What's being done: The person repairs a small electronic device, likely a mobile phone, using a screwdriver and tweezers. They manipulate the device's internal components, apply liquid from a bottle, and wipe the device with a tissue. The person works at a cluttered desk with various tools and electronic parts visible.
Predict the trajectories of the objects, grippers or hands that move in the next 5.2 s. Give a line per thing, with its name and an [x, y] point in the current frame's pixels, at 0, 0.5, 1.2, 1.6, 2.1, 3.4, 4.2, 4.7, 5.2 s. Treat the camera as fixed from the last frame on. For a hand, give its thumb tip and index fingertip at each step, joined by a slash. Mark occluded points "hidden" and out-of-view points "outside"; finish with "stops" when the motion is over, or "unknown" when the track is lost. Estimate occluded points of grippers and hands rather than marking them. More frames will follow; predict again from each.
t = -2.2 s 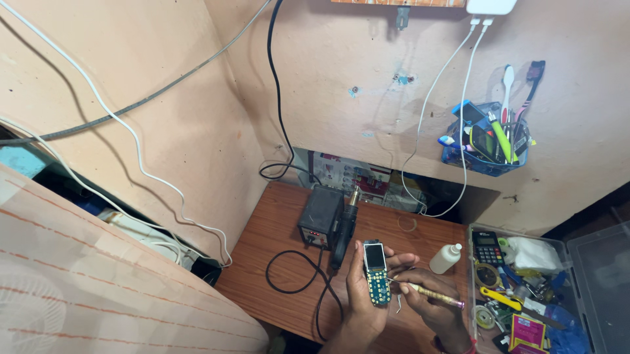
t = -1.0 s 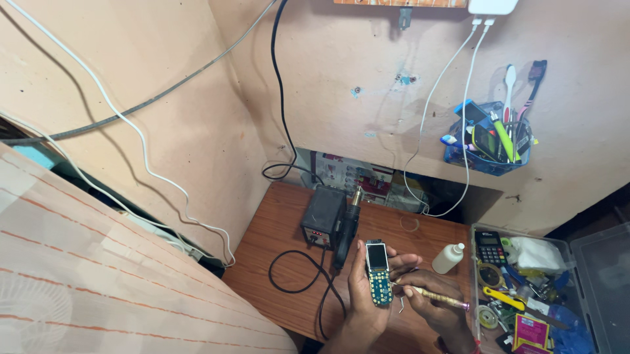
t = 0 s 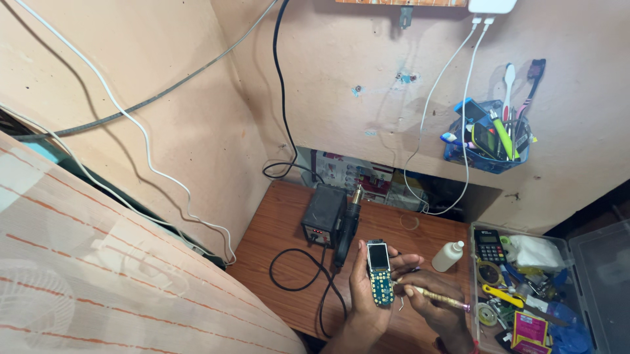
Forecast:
gold precision screwdriver: [435, 296] [438, 298] [436, 297] [435, 298] [435, 296] [431, 286] [428, 283] [425, 282] [423, 278]
left hand: [357, 244]/[392, 253] [359, 245]/[395, 253] [358, 244]/[394, 254] [356, 244]/[393, 253] [356, 244]/[393, 252] [354, 240]/[388, 247] [352, 240]/[386, 245] stops
right hand: [407, 288]/[401, 283] [408, 288]/[403, 282] [408, 288]/[402, 280] [406, 288]/[401, 282] [407, 288]/[401, 282] [407, 280]/[399, 275] [403, 280]/[396, 272] [401, 279]/[394, 272] [400, 275]/[392, 269]

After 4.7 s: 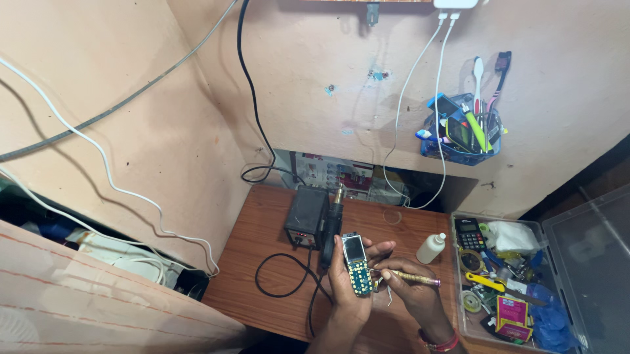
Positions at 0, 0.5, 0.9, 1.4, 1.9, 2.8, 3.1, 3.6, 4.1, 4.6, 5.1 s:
phone circuit board with screen: [356, 264] [355, 262] [352, 259] [343, 254] [336, 242] [343, 240] [357, 245] [359, 247] [358, 249] stops
gold precision screwdriver: [408, 276] [406, 272] [402, 268] [390, 253] [384, 236] [392, 234] [411, 257] [413, 264] stops
left hand: [332, 241]/[366, 243] [331, 238]/[364, 241] [327, 235]/[360, 236] [317, 231]/[351, 232] [311, 221]/[344, 221] [317, 217]/[348, 217] [333, 218]/[366, 221] [333, 221]/[367, 227] [333, 226]/[366, 229] stops
right hand: [385, 275]/[377, 268] [383, 272]/[375, 266] [380, 268]/[373, 264] [368, 255]/[361, 255] [364, 239]/[357, 241] [373, 236]/[365, 237] [388, 256]/[380, 250] [388, 261]/[381, 255] [386, 264]/[379, 256] stops

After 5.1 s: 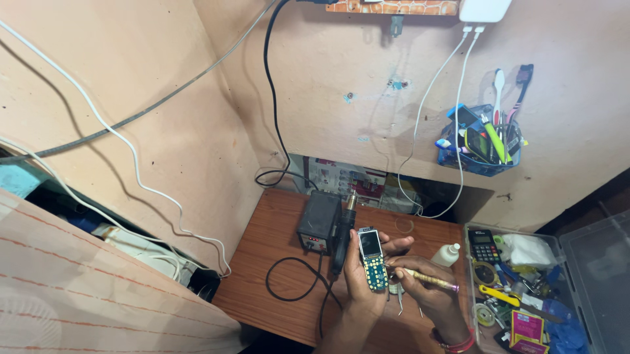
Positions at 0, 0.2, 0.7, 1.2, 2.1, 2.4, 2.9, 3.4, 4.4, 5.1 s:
phone circuit board with screen: [372, 259] [373, 259] [374, 260] [373, 259] [376, 260] [375, 259] [378, 261] [380, 264] [378, 271] [377, 273]
gold precision screwdriver: [424, 277] [427, 279] [429, 280] [429, 279] [432, 280] [431, 279] [434, 280] [435, 284] [435, 292] [433, 297]
left hand: [349, 233]/[383, 239] [349, 233]/[384, 239] [350, 233]/[385, 239] [350, 233]/[384, 239] [352, 234]/[388, 240] [351, 234]/[386, 239] [353, 234]/[389, 241] [354, 236]/[391, 243] [352, 242]/[390, 249] [352, 246]/[390, 253]
right hand: [399, 275]/[392, 266] [400, 274]/[394, 266] [403, 274]/[396, 265] [403, 274]/[395, 267] [406, 274]/[397, 268] [405, 274]/[397, 267] [406, 275]/[398, 267] [407, 278]/[400, 271] [406, 285]/[399, 277] [406, 291]/[399, 285]

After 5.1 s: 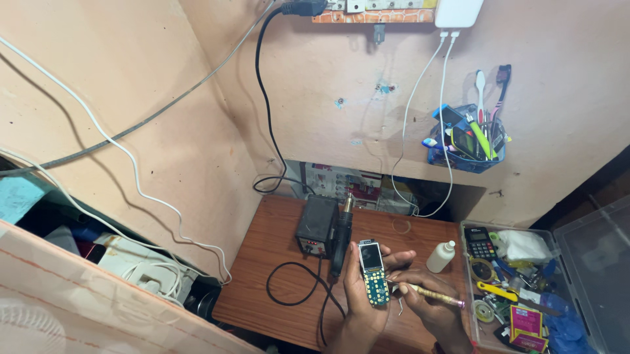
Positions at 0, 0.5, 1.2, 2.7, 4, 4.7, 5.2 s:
phone circuit board with screen: [373, 271] [373, 275] [361, 277] [386, 297] [494, 299] [512, 267] [547, 294]
gold precision screwdriver: [429, 293] [431, 296] [432, 292] [419, 276] [494, 283] stops
white wad of tissue: [524, 246] [524, 246] [524, 246] [524, 246] [524, 246] [515, 247] [509, 246]
left hand: [348, 246]/[385, 251] [348, 248]/[384, 253] [338, 252]/[370, 256] [381, 272]/[395, 291] [507, 294]/[506, 289] [528, 273]/[522, 263] [568, 305]/[556, 290]
right hand: [403, 288]/[396, 283] [403, 289]/[396, 282] [414, 280]/[402, 270] [426, 312]/[419, 301] [540, 296]/[544, 295] [519, 263]/[525, 252] [529, 254]/[532, 252]

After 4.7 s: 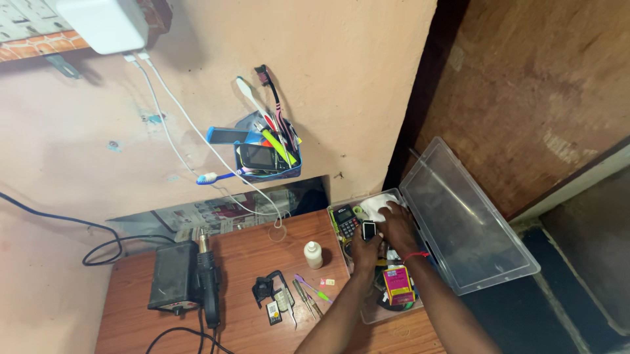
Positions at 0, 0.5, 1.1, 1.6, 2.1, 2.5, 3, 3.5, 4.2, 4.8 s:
phone circuit board with screen: [369, 233] [394, 251] [424, 268] [365, 218] [370, 221] [378, 217] [375, 213] [369, 213] [362, 213] [361, 214]
left hand: [382, 233]/[376, 226] [409, 255]/[400, 243] [438, 277]/[422, 255] [374, 215]/[365, 206] [375, 222]/[368, 212] [394, 221]/[381, 208] [385, 214]/[377, 205] [383, 207]/[373, 208] [376, 216]/[364, 204] [374, 217]/[362, 206]
right hand: [378, 223]/[381, 211] [384, 211]/[386, 208] [384, 202]/[389, 194] [394, 201]/[394, 192] [401, 218]/[402, 218] [391, 214]/[389, 217] [392, 217]/[383, 210] [383, 218]/[380, 215] [388, 214]/[389, 212] [387, 214]/[389, 213]

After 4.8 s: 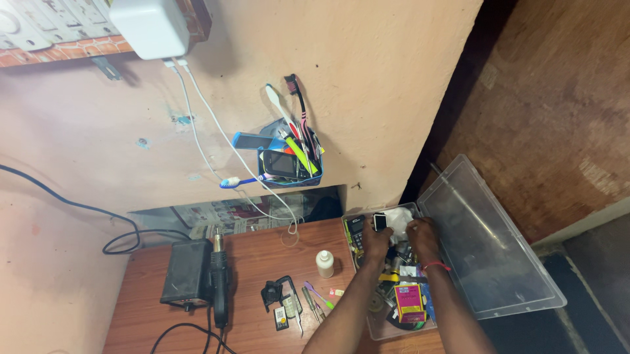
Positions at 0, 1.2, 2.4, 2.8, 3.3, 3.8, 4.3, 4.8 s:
phone circuit board with screen: [380, 224] [389, 248] [259, 326] [257, 347] [264, 314] [255, 297] [241, 300] [232, 299]
small white plastic bottle: [325, 263] [325, 263] [325, 263] [325, 263] [325, 263] [323, 262] [297, 316] [279, 314]
small piece of white tissue: [411, 227] [413, 228] [292, 318] [290, 314] [285, 319] [270, 300] [258, 305] [244, 307]
left hand: [393, 229]/[382, 217] [383, 230]/[387, 231] [266, 323]/[254, 304] [271, 346]/[257, 325] [276, 319]/[268, 295] [267, 298]/[256, 276] [251, 304]/[242, 280] [239, 302]/[236, 283]
right hand: [407, 227]/[408, 226] [426, 227]/[423, 228] [306, 308]/[306, 293] [292, 310]/[291, 295] [297, 309]/[298, 285] [307, 268]/[331, 242] [280, 329]/[284, 281] [264, 328]/[263, 288]

